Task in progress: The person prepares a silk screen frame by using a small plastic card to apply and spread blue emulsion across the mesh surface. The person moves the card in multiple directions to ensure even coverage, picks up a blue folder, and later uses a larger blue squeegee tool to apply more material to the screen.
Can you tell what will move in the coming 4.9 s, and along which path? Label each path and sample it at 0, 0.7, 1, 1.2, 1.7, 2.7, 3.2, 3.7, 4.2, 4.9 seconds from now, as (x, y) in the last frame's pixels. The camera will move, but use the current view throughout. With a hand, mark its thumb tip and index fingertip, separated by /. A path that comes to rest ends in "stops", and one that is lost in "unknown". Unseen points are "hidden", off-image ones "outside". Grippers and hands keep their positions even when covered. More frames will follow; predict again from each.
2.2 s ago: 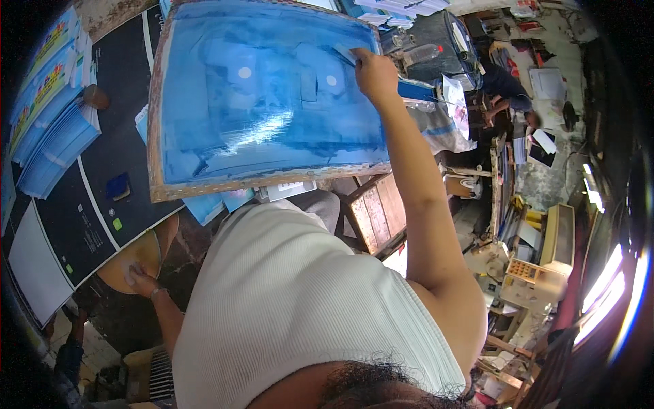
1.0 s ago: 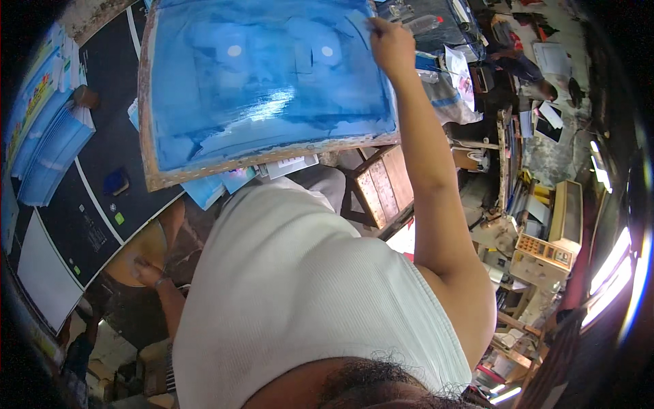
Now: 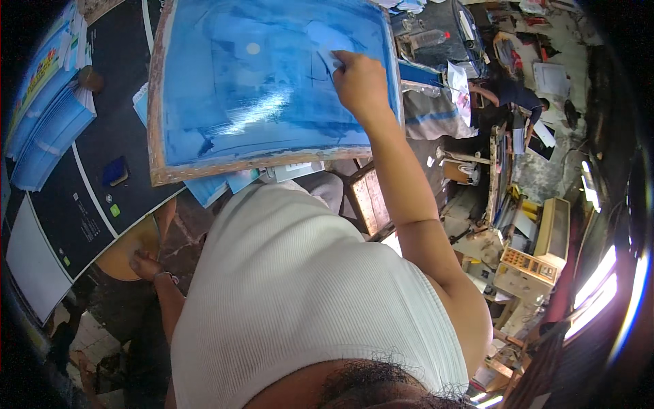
small plastic card with blue-coated edge: (328, 61) (337, 53) (318, 53) (326, 47) (334, 48) (329, 70) (269, 76) (246, 79) (260, 63) (253, 79)
left hand: (132, 253)/(135, 250) (133, 253)/(135, 249) (134, 255)/(136, 252) (135, 252)/(138, 248) (137, 252)/(140, 248) (140, 256)/(141, 253) (141, 260)/(145, 260) (144, 261)/(148, 258) (143, 260)/(142, 258) (145, 256)/(147, 254)
right hand: (341, 70)/(337, 55) (348, 56)/(346, 42) (328, 63)/(322, 48) (338, 56)/(331, 41) (341, 54)/(335, 38) (337, 82)/(332, 64) (289, 84)/(270, 68) (281, 85)/(260, 76) (274, 63)/(286, 53) (287, 79)/(269, 74)

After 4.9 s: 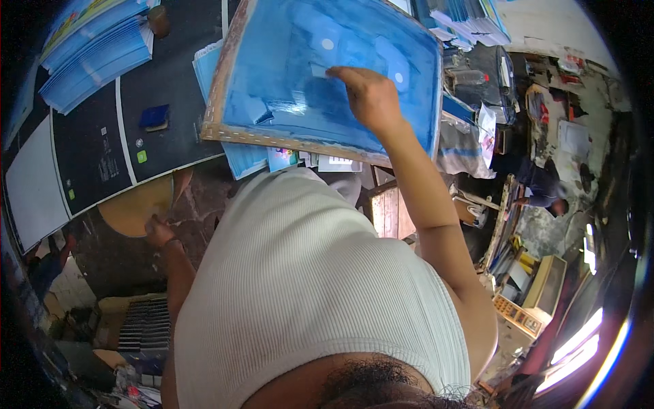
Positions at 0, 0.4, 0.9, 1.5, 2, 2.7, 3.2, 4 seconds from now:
small plastic card with blue-coated edge: (321, 71) (312, 75) (303, 96) (261, 135) (339, 63) (330, 60) (294, 118) (381, 149)
left hand: (152, 216)/(153, 215) (152, 217)/(151, 217) (153, 213)/(153, 211) (156, 213)/(156, 210) (159, 211)/(158, 209) (159, 203)/(155, 204) (156, 194)/(155, 195) (142, 194)/(143, 193)
right hand: (350, 79)/(336, 71) (345, 82)/(327, 70) (332, 113)/(313, 99) (300, 138)/(279, 125) (357, 74)/(345, 61) (356, 79)/(340, 66) (322, 129)/(306, 112) (400, 161)/(395, 147)

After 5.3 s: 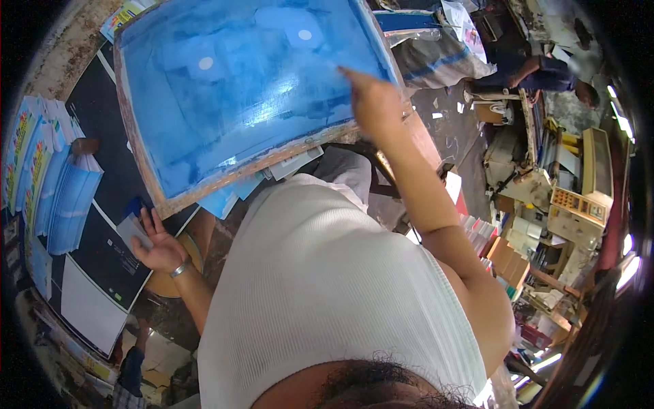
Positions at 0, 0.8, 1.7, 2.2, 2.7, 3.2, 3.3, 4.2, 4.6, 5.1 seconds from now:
small plastic card with blue-coated edge: (335, 72) (351, 64) (360, 69) (408, 73) (421, 71) (429, 76) (436, 83) (454, 101) (440, 99) (430, 55)
translucent plastic cards: (133, 231) (127, 222) (126, 223) (76, 235) (118, 252) (125, 250) (124, 252) stops
left hand: (132, 240)/(133, 221) (126, 235)/(126, 215) (128, 234)/(123, 233) (82, 242)/(78, 240) (117, 262)/(108, 261) (123, 256)/(115, 258) (118, 258)/(110, 258) (107, 186)/(107, 177) (116, 189)/(116, 179) (100, 166)/(107, 155)
right hand: (356, 88)/(341, 72) (366, 73)/(356, 63) (371, 73)/(372, 62) (419, 83)/(421, 73) (431, 80)/(434, 70) (436, 85)/(440, 76) (443, 92)/(447, 84) (458, 108)/(457, 105) (448, 106)/(446, 104) (437, 62)/(434, 60)

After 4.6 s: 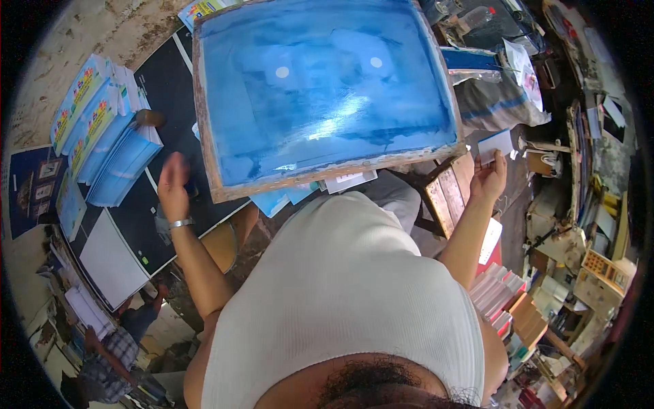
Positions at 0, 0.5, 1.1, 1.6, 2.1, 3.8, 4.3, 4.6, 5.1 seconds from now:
wooden silk screen frame with blue mesh: (325, 92) (325, 92) (325, 92) (325, 92) (325, 92) (325, 92) (326, 84) (334, 84) (331, 61)
small plastic card with blue-coated edge: (495, 146) (491, 101) (464, 42) (395, 0) (410, 8) (470, 62) (444, 40) (469, 49) (501, 33)
left hand: (175, 162)/(176, 153) (165, 137)/(174, 129) (167, 152)/(182, 143) (172, 201)/(192, 186) (176, 193)/(197, 177) (169, 128)/(193, 127) (179, 67)/(198, 85) (161, 63)/(182, 81) (117, 46)/(149, 49)
right hand: (501, 154)/(499, 152) (497, 109)/(495, 107) (474, 51)/(474, 39) (417, 2)/outside (426, 18)/(412, 11) (477, 64)/(470, 62) (449, 38)/(442, 37) (477, 46)/(468, 47) (519, 40)/(509, 32)

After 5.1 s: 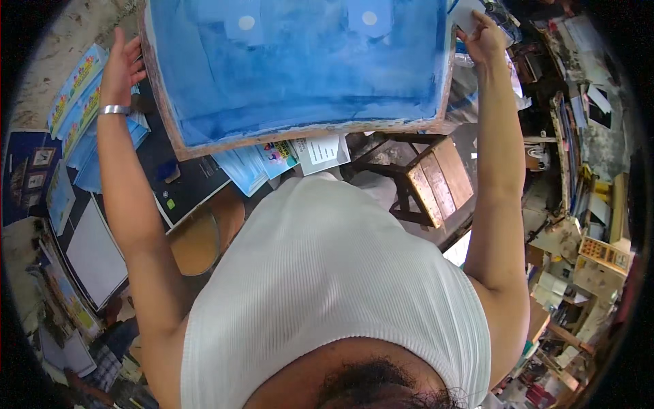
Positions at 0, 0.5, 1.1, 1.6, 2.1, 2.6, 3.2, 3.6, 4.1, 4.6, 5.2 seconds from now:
wooden silk screen frame with blue mesh: (305, 46) outside (493, 46) (469, 39) (325, 5) (203, 52) (183, 118) (180, 112) (222, 78) (387, 90) (441, 152)
small plastic card with blue-coated edge: (466, 14) (565, 43) (599, 204) (588, 196) (581, 135) (552, 13) hidden hidden hidden hidden hidden
right hand: (484, 18)/(474, 12) (573, 55)/(561, 33) (606, 198)/(611, 185) (587, 202)/(592, 189) (588, 138)/(590, 122) unknown

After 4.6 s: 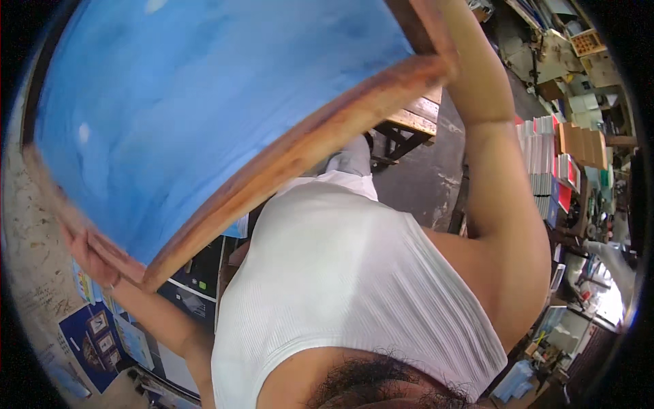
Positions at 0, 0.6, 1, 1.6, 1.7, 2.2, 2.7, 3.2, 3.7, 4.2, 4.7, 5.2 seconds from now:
wooden silk screen frame with blue mesh: (199, 92) (365, 68) (407, 110) (398, 87) (394, 82) (371, 70) (387, 106) (424, 109) (393, 151) (358, 186) (358, 178) (358, 176)
small plastic card with blue-coated edge: hidden hidden (515, 161) (503, 136) (499, 130) (473, 80) (469, 79) (515, 84) (456, 98) (402, 128) (402, 118) (403, 110)
left hand: (78, 229)/(66, 212) (248, 39)/(246, 12) (346, 63)/(344, 42) (317, 50)/(311, 24) (311, 49)/(303, 23) (275, 66)/(258, 42) (319, 137)/(292, 112) (379, 140)/(350, 117) (334, 214)/(310, 199) (302, 289)/(283, 284) (309, 266)/(290, 270) (313, 264)/(293, 267)

